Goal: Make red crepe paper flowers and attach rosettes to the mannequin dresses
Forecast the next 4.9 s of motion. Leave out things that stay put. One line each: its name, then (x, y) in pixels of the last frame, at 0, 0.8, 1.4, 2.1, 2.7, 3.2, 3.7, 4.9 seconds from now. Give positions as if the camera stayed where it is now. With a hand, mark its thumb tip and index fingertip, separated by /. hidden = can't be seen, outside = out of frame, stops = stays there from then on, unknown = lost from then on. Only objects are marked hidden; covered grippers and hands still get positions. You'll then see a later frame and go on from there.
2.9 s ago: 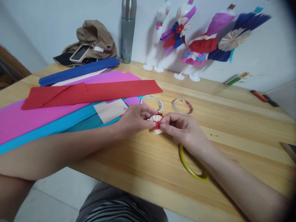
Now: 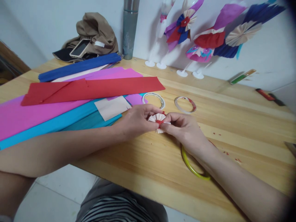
left hand: (161, 127)/(165, 115) (158, 128)/(164, 118) (158, 124)/(163, 118) (157, 123)/(162, 117) (159, 126)/(164, 116) (159, 122)/(164, 117) (158, 113)/(161, 112) (162, 123)/(160, 121)
right hand: (155, 124)/(162, 129) (156, 126)/(161, 131) (156, 126)/(160, 130) (151, 128)/(161, 129) (156, 125)/(162, 129) (157, 124)/(162, 128) (154, 125)/(160, 128) (167, 113)/(167, 119)

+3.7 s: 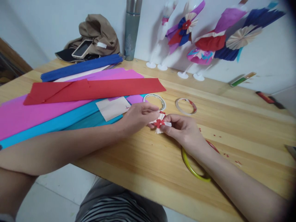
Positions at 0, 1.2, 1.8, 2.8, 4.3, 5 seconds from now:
cream pleated rosette with red flower: (159, 123) (163, 120) (162, 118) stops
left hand: (160, 114)/(162, 113) (163, 124)/(161, 122) (162, 117)/(161, 120) (163, 116)/(160, 119) (159, 115)/(158, 120) (161, 125)/(164, 120)
right hand: (155, 126)/(161, 129) (168, 114)/(168, 120) (168, 115)/(170, 122) (165, 118)/(168, 119) (160, 123)/(165, 122) (163, 121)/(163, 113)

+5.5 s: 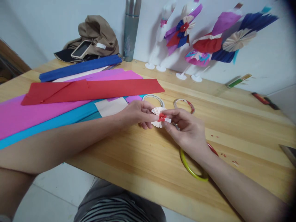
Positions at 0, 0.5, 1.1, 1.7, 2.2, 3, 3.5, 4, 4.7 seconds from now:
cream pleated rosette with red flower: (160, 117) (158, 120) (154, 122) (150, 132) stops
thin craft stick: hidden hidden hidden (156, 114) (158, 110) hidden hidden (163, 116) (161, 118)
left hand: (161, 118)/(159, 117) (158, 120)/(158, 122) (150, 124)/(152, 126) (150, 115)/(142, 121) (149, 109)/(141, 116) (149, 120)/(148, 122) (149, 121)/(149, 123) unknown
right hand: (162, 122)/(161, 115) (160, 124)/(159, 113) (172, 112)/(169, 110) (165, 115)/(161, 115) (167, 113)/(163, 113) (149, 128)/(142, 119) (156, 126)/(147, 125) (171, 122)/(164, 121) (164, 118)/(167, 126)

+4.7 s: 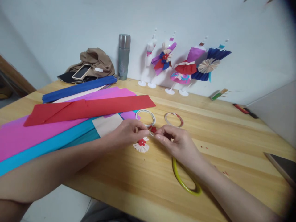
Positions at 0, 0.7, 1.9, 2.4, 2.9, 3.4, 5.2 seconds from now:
thin craft stick: (152, 134) (153, 136) (154, 132) (154, 134) (157, 129) (152, 130) (152, 125)
left hand: (147, 132)/(146, 137) (150, 137)/(146, 142) (150, 135)/(152, 139) (142, 134)/(146, 129) (139, 123)/(139, 129) (148, 127)/(140, 137) (152, 128)/(149, 130)
right hand: (155, 134)/(158, 141) (155, 135)/(160, 144) (157, 131)/(158, 136) (158, 139)/(157, 142) (159, 131)/(160, 135) (156, 133)/(156, 136) unknown

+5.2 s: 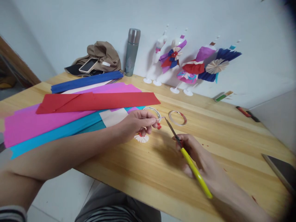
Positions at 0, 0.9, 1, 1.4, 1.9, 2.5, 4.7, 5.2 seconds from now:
scissors with yellow and red handles: hidden (172, 150) (174, 150) (181, 153) (186, 156) stops
thin craft stick: (160, 119) (159, 125) (159, 126) (152, 116) (163, 130) (156, 129) hidden (153, 118)
left hand: (159, 121)/(156, 123) (160, 128)/(159, 129) (160, 128)/(158, 130) (152, 114)/(151, 119) (161, 130)/(159, 133) (148, 121)/(147, 126) (138, 121)/(136, 124) (138, 116)/(139, 118)

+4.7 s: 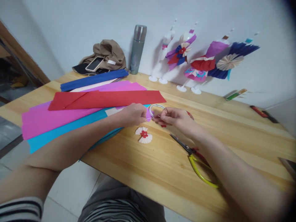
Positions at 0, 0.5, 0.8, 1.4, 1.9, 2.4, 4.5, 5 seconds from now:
white tape roll: (158, 112) (157, 112) (157, 112) (159, 117) (161, 118) (169, 123) (151, 98) (151, 98)
thin craft stick: hidden (159, 116) (159, 118) (164, 123) (172, 126) (188, 125) (159, 106) (160, 107)
left hand: (144, 119)/(141, 121) (143, 114)/(145, 116) (143, 112)/(144, 115) (149, 115)/(146, 115) (153, 119)/(153, 113) (159, 127)/(153, 126) (148, 103)/(148, 106) (154, 110)/(155, 112)

